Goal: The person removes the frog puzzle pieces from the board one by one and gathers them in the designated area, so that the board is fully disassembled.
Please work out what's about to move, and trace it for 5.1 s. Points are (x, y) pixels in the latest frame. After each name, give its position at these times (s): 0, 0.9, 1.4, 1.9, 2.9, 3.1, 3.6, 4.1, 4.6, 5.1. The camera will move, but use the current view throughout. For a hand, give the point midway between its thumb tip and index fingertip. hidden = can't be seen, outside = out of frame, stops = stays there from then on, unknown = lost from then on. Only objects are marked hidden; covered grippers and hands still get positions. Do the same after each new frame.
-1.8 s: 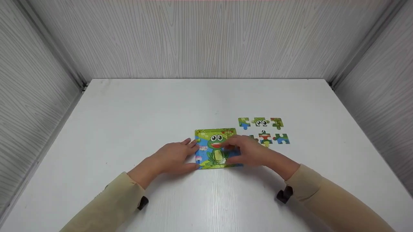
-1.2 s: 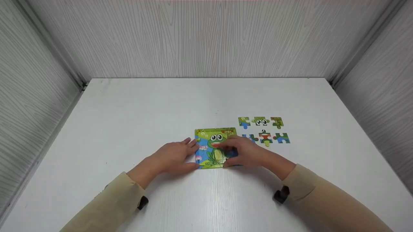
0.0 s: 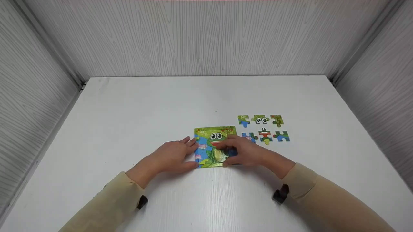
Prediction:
green frog belly puzzle piece: (219, 155) (218, 155) (218, 155) (219, 155) (220, 154) (225, 150) (248, 144) (264, 147) (272, 153) (271, 155)
right hand: (214, 152) (217, 154) (217, 154) (217, 154) (217, 150) (223, 148) (247, 142) (263, 145) (270, 151) (270, 153)

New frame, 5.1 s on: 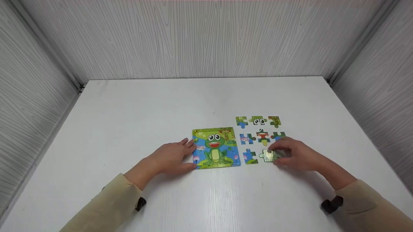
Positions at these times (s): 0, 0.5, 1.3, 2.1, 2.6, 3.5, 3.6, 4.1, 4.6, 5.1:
right hand: (268, 154) (268, 154) (267, 153) (241, 147) (228, 153) stops

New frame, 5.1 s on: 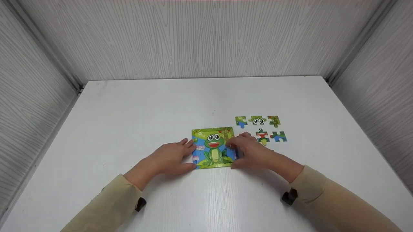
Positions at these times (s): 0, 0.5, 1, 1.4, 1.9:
blue and green corner puzzle piece with frog foot and lotus: (230, 155) (231, 155) (237, 151) (252, 147) (266, 146)
right hand: (225, 154) (226, 153) (234, 146) (246, 142) (260, 141)

